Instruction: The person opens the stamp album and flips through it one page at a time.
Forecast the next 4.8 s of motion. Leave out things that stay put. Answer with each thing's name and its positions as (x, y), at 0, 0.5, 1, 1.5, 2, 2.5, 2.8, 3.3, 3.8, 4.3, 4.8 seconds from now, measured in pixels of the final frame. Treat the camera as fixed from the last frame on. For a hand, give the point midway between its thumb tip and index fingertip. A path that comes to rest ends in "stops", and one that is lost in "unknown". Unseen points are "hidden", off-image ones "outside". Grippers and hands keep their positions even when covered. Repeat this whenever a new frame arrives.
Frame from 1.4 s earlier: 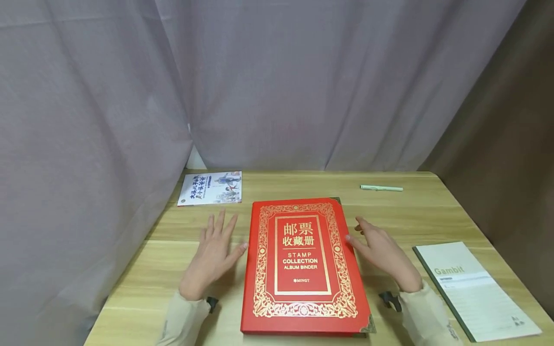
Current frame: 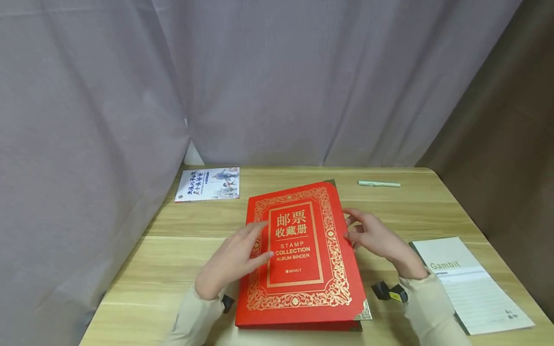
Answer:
red stamp album: (296, 252) (292, 248) (285, 246) (279, 241) (273, 237) (270, 237) (268, 236) (261, 236) (254, 237) (249, 238) (242, 240)
left hand: (279, 237) (290, 234) (304, 234) (307, 244) (316, 252) (311, 254) (308, 254) (297, 250) (283, 247) (273, 244) (256, 243)
right hand: (349, 221) (343, 211) (330, 205) (319, 208) (309, 210) (301, 213) (301, 211) (309, 211) (317, 220) (321, 223) (322, 224)

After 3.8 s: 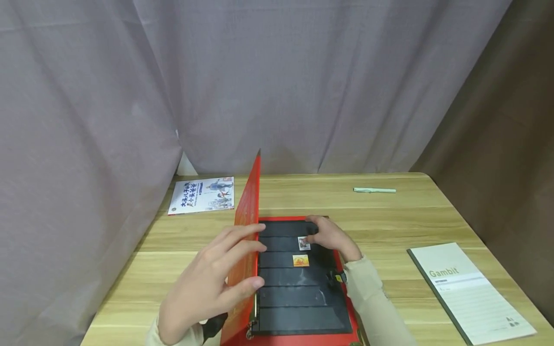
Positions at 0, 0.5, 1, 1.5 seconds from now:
red stamp album: (247, 254) (241, 255) (235, 256) (221, 258)
left hand: (277, 263) (266, 261) (249, 260) (229, 259)

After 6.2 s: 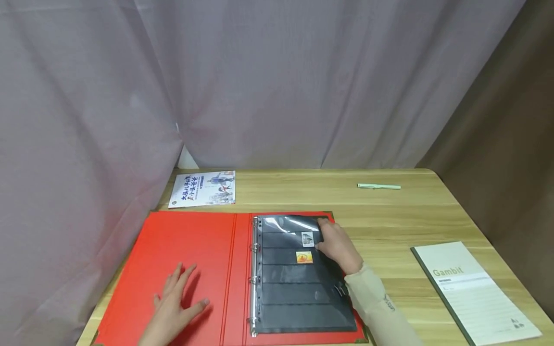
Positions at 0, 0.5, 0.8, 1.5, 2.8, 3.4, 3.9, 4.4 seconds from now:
black album page with white and yellow stamps: (304, 272) (304, 273) (304, 272) (304, 272) (304, 265) (301, 262) (293, 260) (283, 259)
left hand: (213, 280) (219, 286) (221, 290) (222, 292) (221, 292) (219, 285) (219, 266) (243, 242)
right hand: (326, 232) (328, 229) (332, 229) (340, 233) (343, 229) (334, 220) (318, 212) (305, 204)

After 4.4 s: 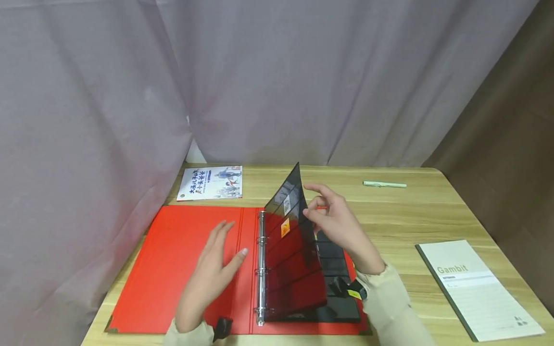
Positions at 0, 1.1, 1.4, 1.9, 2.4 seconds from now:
black album page with white and yellow stamps: (291, 250) (267, 243) (267, 242) (259, 246) (248, 249)
left hand: (252, 234) (292, 251) (289, 245) (265, 245) (241, 244)
right hand: (312, 198) (275, 191) (273, 187) (264, 187) (281, 192)

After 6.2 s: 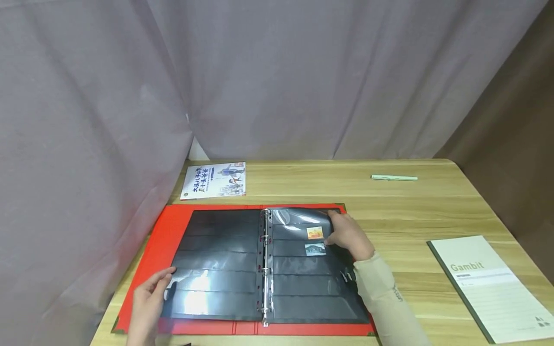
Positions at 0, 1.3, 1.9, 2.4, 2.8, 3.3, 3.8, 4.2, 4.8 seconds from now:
black album page with yellow and blue-grey stamps: hidden (314, 263) (314, 263) (315, 262) (315, 260) (313, 256) (311, 253) (307, 249) (297, 246)

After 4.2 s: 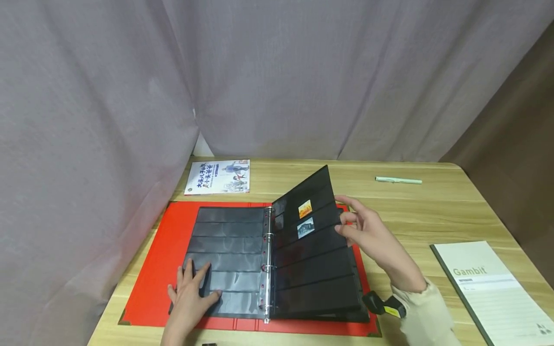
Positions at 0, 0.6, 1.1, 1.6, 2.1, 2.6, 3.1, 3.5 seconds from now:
black album page with yellow and blue-grey stamps: (311, 248) (301, 244) (291, 243) (286, 244) (278, 245) (270, 244) (260, 244) (248, 245)
left hand: (224, 276) (224, 276) (224, 275) (228, 256) (260, 238) (288, 249) (265, 245) (250, 246)
right hand: (343, 211) (322, 200) (308, 195) (299, 196) (288, 197) (278, 196) (288, 204) (307, 209)

